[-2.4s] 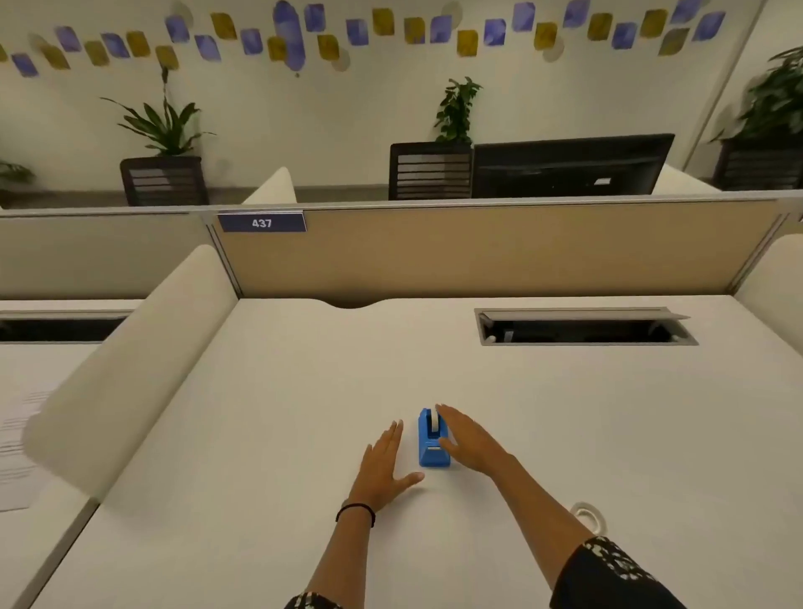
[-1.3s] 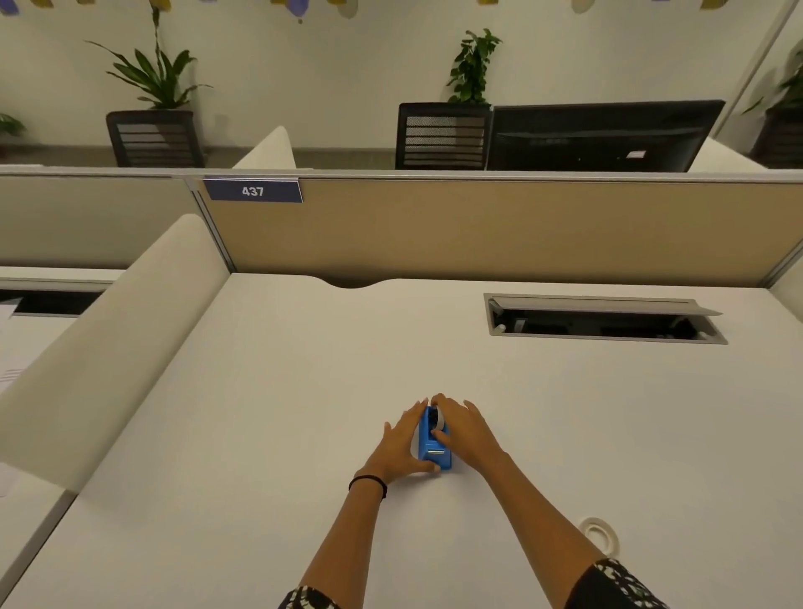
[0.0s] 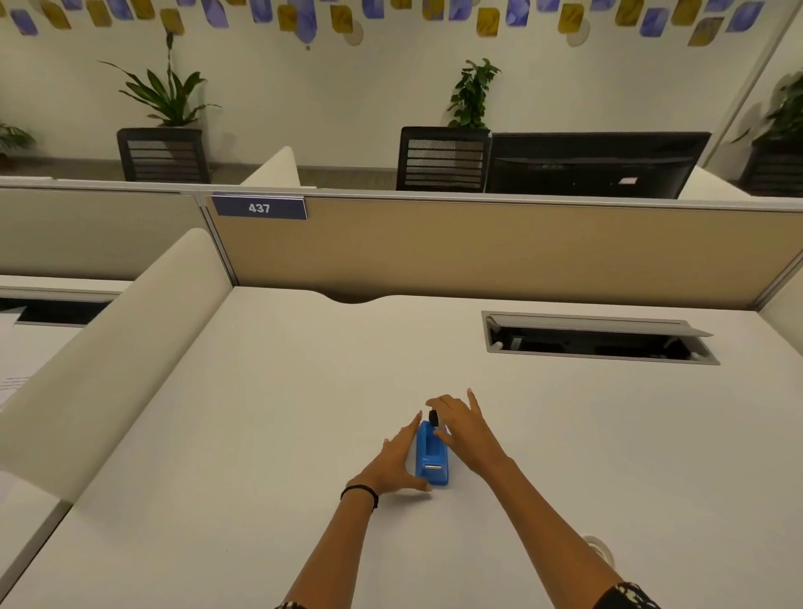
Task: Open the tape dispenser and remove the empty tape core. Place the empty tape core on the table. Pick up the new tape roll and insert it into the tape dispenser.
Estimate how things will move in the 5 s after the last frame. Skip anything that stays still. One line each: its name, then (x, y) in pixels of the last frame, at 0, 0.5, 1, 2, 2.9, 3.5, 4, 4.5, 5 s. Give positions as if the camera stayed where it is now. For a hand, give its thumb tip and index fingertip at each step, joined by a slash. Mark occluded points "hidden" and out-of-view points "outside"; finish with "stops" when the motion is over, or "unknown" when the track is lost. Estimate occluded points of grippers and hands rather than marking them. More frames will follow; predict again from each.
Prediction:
empty white tape core: (438, 418) (447, 428) (461, 442) (459, 490) (492, 503) (542, 418) (550, 404) stops
small black spindle: (433, 417) (440, 428) (456, 442) (454, 491) (430, 472) (440, 457) (447, 454) (452, 467) (470, 487)
full roll of clear tape: (597, 551) (597, 551) (597, 551) (597, 551) (597, 551) (597, 551) (597, 551) (597, 551) (566, 571)
left hand: (439, 484)/(419, 415) (437, 425)/(435, 408) (456, 443)/(455, 432) (449, 489)/(453, 479) (424, 471)/(428, 463) (434, 454)/(441, 446) (443, 452)/(447, 441) (449, 463)/(451, 451) (463, 483)/(469, 471)
right hand: (432, 423)/(428, 398) (434, 435)/(438, 412) (455, 449)/(459, 431) (461, 485)/(458, 475) (495, 497)/(492, 495) (549, 420)/(550, 420) (562, 426)/(569, 413) (582, 531)/(581, 531) (547, 563)/(551, 552)

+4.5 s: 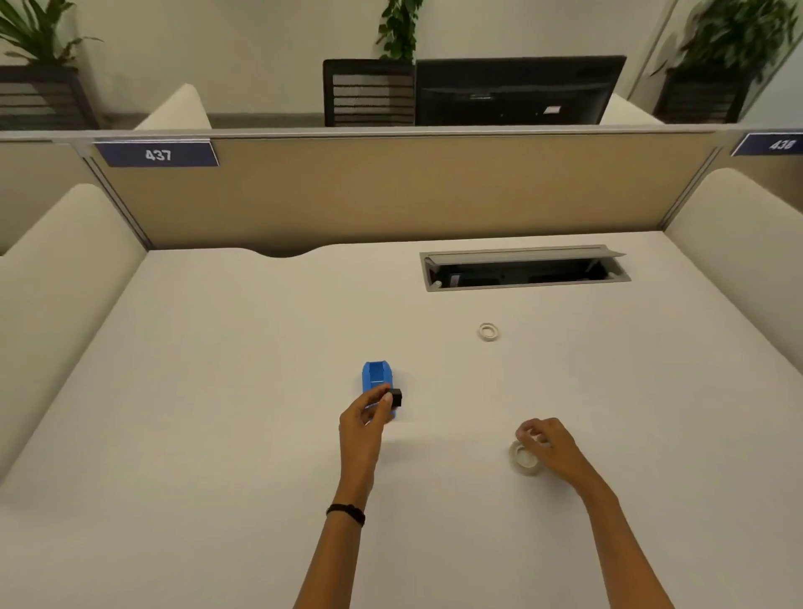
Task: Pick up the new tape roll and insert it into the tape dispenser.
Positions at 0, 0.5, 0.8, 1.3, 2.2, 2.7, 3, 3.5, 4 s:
small black spindle: (395, 398) (411, 414) (412, 420) (422, 415) (410, 404) hidden hidden hidden hidden
full roll of clear tape: (526, 457) (504, 471) (493, 451) (451, 397) (417, 401) (412, 400) (416, 401) (424, 404) (415, 401)
left hand: (391, 395)/(393, 384) (405, 411)/(410, 400) (405, 417)/(409, 405) (414, 407)/(420, 401) (407, 395)/(410, 389) (404, 391)/(409, 387) (409, 394)/(412, 390) (415, 395)/(419, 390) (407, 394)/(415, 392)
right hand: (518, 438)/(517, 438) (488, 469)/(492, 459) (484, 435)/(477, 439) (454, 380)/(444, 375) (410, 403)/(406, 374) (406, 400)/(404, 371) (409, 395)/(406, 376) (418, 382)/(412, 381) (407, 403)/(412, 374)

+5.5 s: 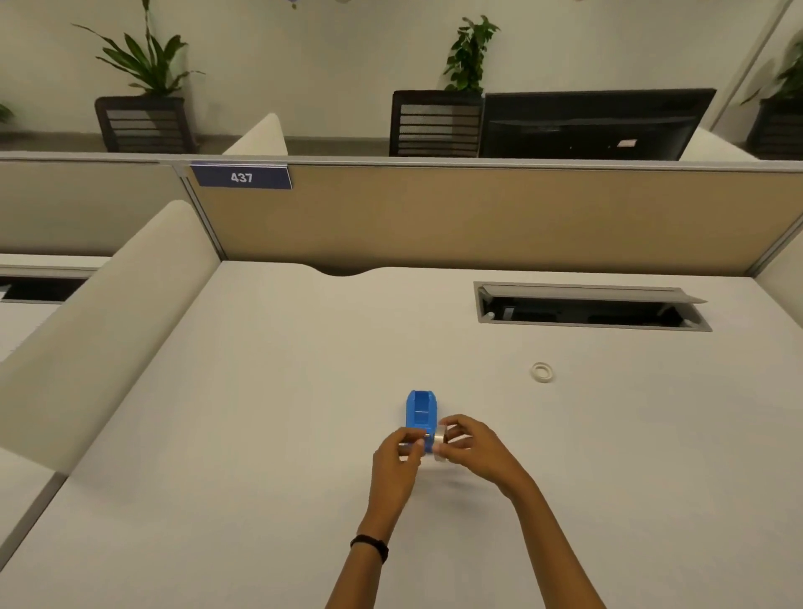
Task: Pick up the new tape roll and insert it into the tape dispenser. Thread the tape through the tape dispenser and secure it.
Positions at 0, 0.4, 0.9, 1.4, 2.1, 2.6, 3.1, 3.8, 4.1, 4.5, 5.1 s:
small black spindle: hidden (427, 392) (425, 397) (419, 400) (418, 404) stops
full roll of clear tape: (439, 441) (432, 395) (420, 397) (424, 399) (422, 403) stops
left hand: (420, 438)/(425, 431) (436, 448)/(409, 393) (433, 439)/(417, 389) (431, 441)/(413, 389) stops
right hand: (431, 445)/(437, 425) (425, 407)/(428, 375) (416, 407)/(415, 382) (420, 409)/(420, 384) (420, 409)/(416, 389) (419, 410)/(417, 390) (415, 392)/(417, 386) (414, 386)/(418, 386) stops

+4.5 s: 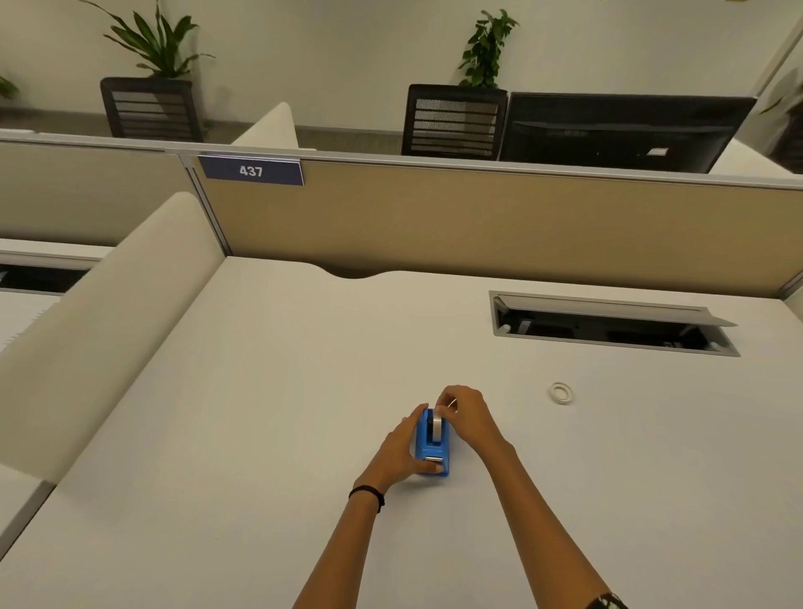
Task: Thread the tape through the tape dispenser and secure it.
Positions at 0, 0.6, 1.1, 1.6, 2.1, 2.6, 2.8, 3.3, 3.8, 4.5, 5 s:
left hand: (445, 466)/(422, 406) (444, 464)/(422, 407) (445, 465)/(422, 407) (444, 464)/(422, 407) (442, 467)/(423, 406) (442, 467)/(425, 407) (443, 449)/(426, 405) (433, 421)/(428, 403) stops
right hand: (438, 407)/(439, 410) (434, 407)/(436, 409) (436, 406)/(438, 407) (432, 404)/(436, 403) (438, 412)/(436, 406) (434, 419)/(437, 415) (437, 413)/(438, 410) (440, 426)/(438, 423) (433, 441)/(435, 432) (433, 454)/(434, 439) (434, 463)/(434, 453)

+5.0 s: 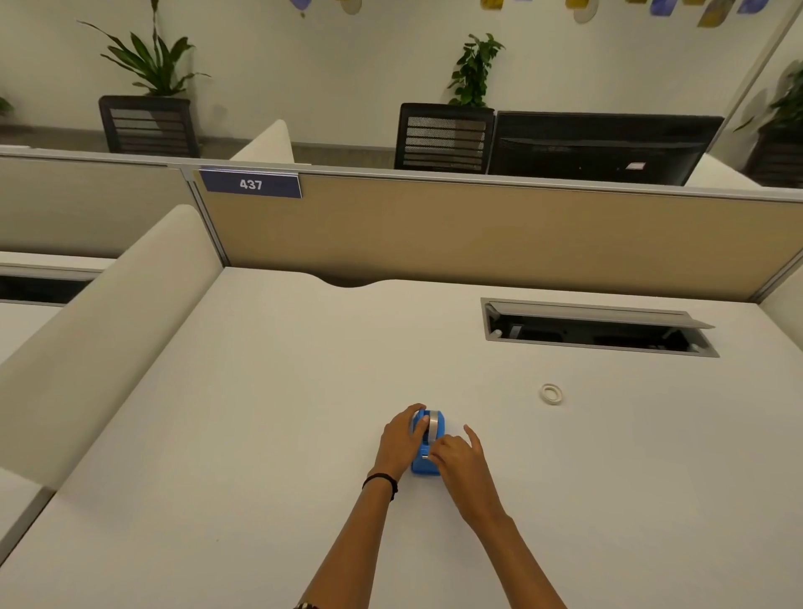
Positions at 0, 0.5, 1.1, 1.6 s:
right hand: (430, 462)/(430, 452) (450, 471)/(441, 467) (427, 457)/(427, 477) (424, 487)/(428, 478)

